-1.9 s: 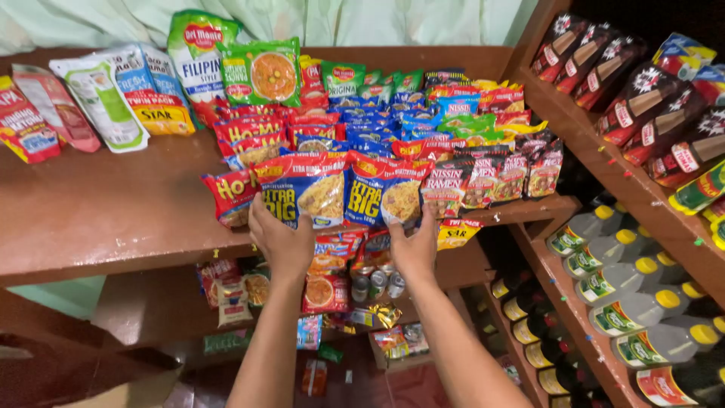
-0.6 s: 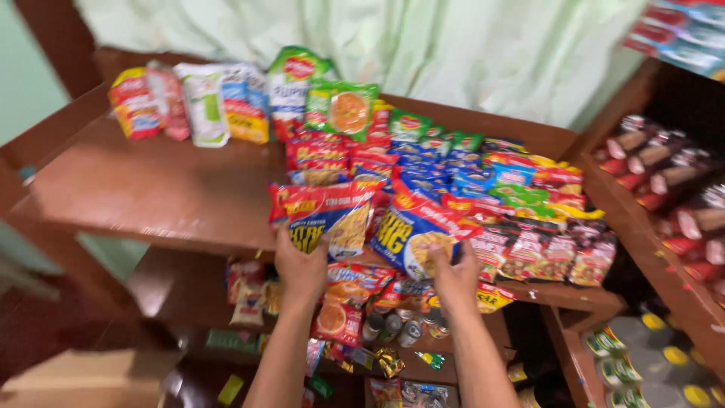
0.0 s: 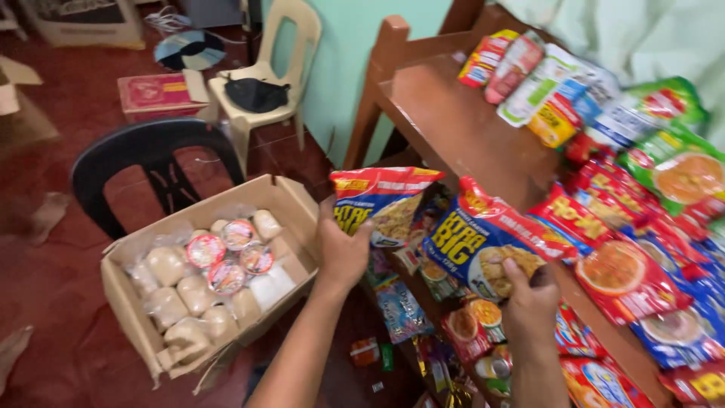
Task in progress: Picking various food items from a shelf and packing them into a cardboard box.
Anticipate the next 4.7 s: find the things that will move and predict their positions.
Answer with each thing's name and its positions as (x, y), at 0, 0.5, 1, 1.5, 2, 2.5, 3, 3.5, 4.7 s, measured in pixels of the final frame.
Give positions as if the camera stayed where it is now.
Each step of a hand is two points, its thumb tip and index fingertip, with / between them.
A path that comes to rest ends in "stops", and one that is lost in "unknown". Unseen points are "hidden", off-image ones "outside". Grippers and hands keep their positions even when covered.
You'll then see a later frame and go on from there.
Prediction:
blue and red Xtra Big noodle pack: (383, 206) (242, 239) (236, 264) (250, 263) (243, 248) (265, 203) (261, 197) stops
blue and red Xtra Big noodle pack: (489, 245) (330, 215) (307, 220) (274, 202) (259, 195) hidden hidden hidden hidden
left hand: (368, 219)/(343, 194) (233, 250)/(207, 241) (230, 269)/(211, 268) (244, 269)/(229, 269) (241, 252)/(225, 249) (258, 256)/(241, 251) (277, 280)/(266, 279) (261, 248)/(253, 246) (411, 174)/(412, 162)
right hand: (511, 259)/(519, 245) (347, 220)/(350, 211) (318, 220)/(323, 212) (284, 203)/(287, 197) (254, 238)/(259, 229) (279, 194)/(278, 185) (238, 222)/(237, 211) (256, 209)/(257, 214) (462, 185)/(463, 180)

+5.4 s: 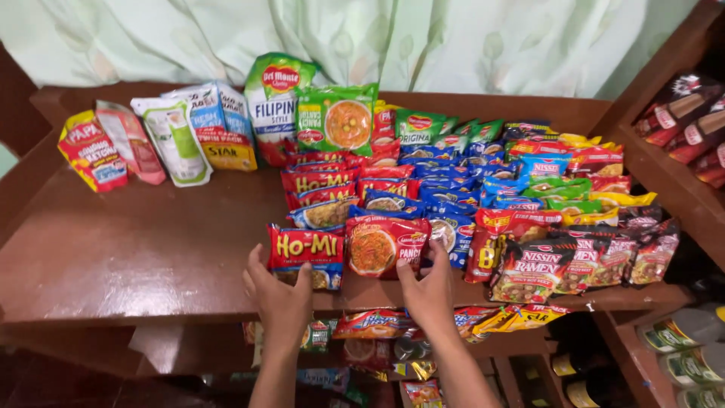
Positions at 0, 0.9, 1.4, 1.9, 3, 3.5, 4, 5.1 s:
red Ho-Mi noodle pack: (307, 256) (189, 294) outside outside outside outside outside outside
red Lucky Me pancit canton pack: (386, 246) (307, 258) outside outside outside hidden hidden hidden
left hand: (307, 266)/(257, 246) (185, 309)/(142, 295) outside outside outside outside outside (219, 307)/(201, 283)
right hand: (401, 263)/(432, 242) (327, 262)/(337, 238) outside outside outside outside outside (286, 282)/(287, 256)

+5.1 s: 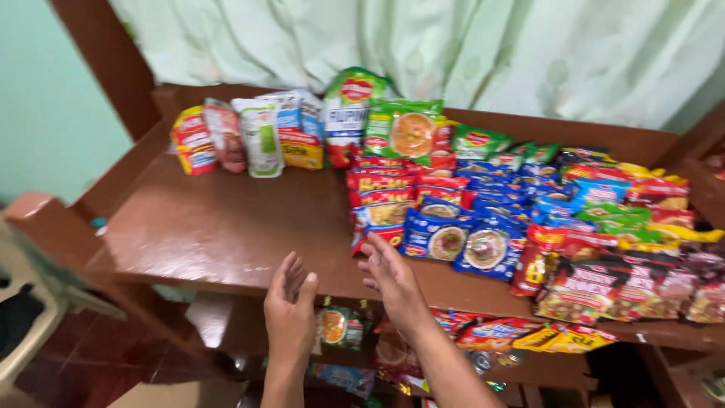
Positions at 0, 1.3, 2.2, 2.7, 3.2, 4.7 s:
red Ho-Mi noodle pack: (382, 222) (379, 223) (264, 252) outside outside hidden
blue Lucky Me beef noodle pack: (437, 238) (400, 259) (369, 230) (121, 379) outside outside
left hand: (312, 274)/(295, 254) (368, 246)/(350, 224) (269, 266)/(233, 257) outside outside outside
right hand: (375, 257)/(371, 237) (404, 260)/(426, 247) (375, 238)/(377, 224) (143, 365)/(139, 345) outside outside

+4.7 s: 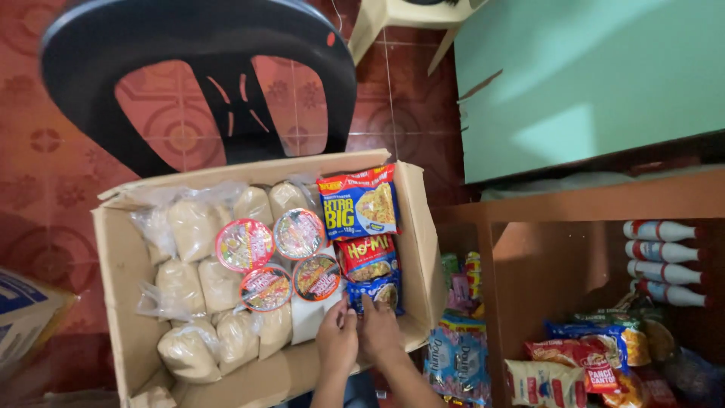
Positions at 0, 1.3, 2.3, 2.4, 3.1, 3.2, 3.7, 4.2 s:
left hand: (351, 311)/(344, 298) outside outside outside outside outside outside outside
right hand: (355, 318)/(366, 297) outside outside outside outside outside outside outside

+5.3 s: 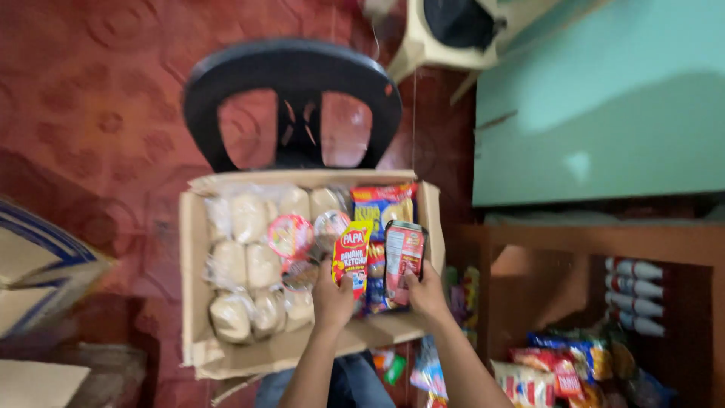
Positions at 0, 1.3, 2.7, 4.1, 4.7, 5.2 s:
Papa banana ketchup pouch: (352, 258) (365, 251) (373, 241) (417, 248) stops
dark red sauce pouch: (403, 263) (401, 232) (398, 235) hidden hidden hidden
left hand: (346, 275)/(334, 257) (362, 270)/(353, 257) (366, 267)/(357, 254) (416, 230)/(415, 213) outside outside
right hand: (406, 272)/(407, 265) (393, 255)/(396, 239) (371, 279)/(371, 254) (491, 256)/(494, 235) outside outside

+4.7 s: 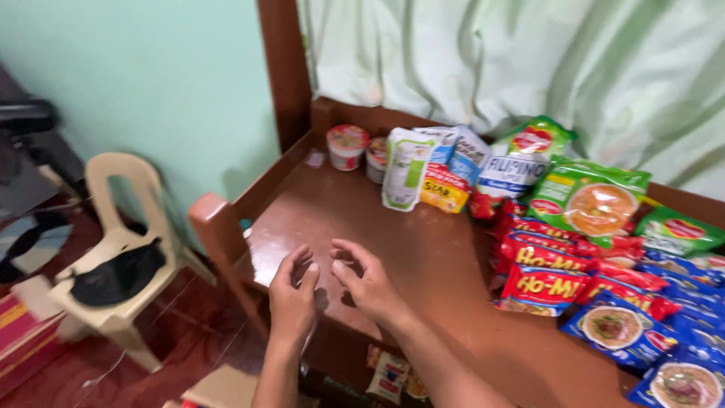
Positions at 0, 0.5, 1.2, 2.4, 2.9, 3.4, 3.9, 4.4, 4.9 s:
red-lidded noodle cup: (347, 147) (347, 147) (347, 147) (324, 146) (315, 162) (316, 164) (315, 175) (180, 230) outside
dark-lidded noodle cup: (377, 159) (377, 159) (377, 159) (350, 158) (350, 159) (365, 185) (377, 186) (264, 202) (106, 399)
white and green pouch: (406, 169) (406, 169) (381, 160) (392, 148) (392, 148) (392, 148) (392, 148) (392, 148) hidden
left hand: (315, 266)/(307, 247) (366, 205)/(363, 192) (353, 192)/(348, 181) (319, 152)/(323, 145) (311, 166)/(310, 157) (332, 178)/(307, 163) (332, 184)/(282, 169) (211, 244)/(119, 242) outside
right hand: (335, 268)/(331, 246) (383, 205)/(391, 192) (388, 181)/(407, 176) (364, 168)/(363, 162) (338, 184)/(365, 162) (352, 198)/(391, 172) (365, 201)/(394, 177) (262, 224)/(281, 185) outside/(124, 360)

